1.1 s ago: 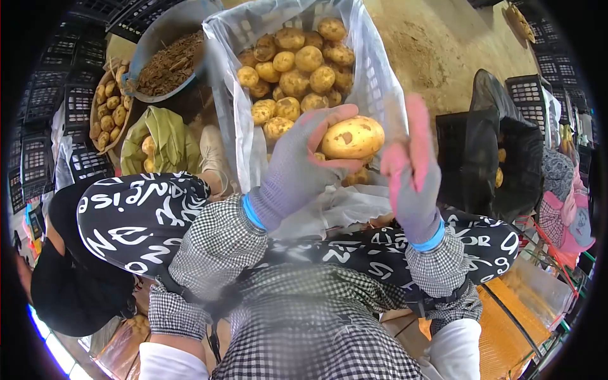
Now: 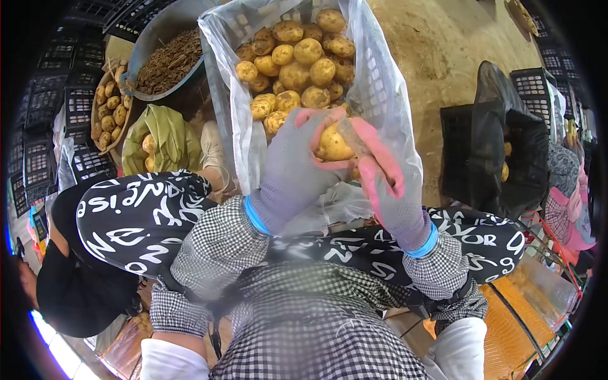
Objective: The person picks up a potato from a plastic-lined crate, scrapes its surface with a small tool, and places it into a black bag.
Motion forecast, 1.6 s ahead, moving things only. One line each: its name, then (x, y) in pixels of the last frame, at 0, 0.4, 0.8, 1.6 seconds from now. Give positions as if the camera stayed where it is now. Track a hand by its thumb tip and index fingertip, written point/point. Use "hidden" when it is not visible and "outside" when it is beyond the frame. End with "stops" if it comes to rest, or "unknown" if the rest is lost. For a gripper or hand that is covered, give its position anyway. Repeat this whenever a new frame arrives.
large oval yellow potato: (340, 142) (340, 147) (347, 139) (359, 147)
left hand: (347, 163)/(339, 111) (339, 169)/(338, 121) (345, 168)/(347, 112) (354, 143)/(355, 118)
right hand: (361, 160)/(356, 126) (350, 178)/(339, 144) (398, 141)/(392, 117) (396, 150)/(380, 116)

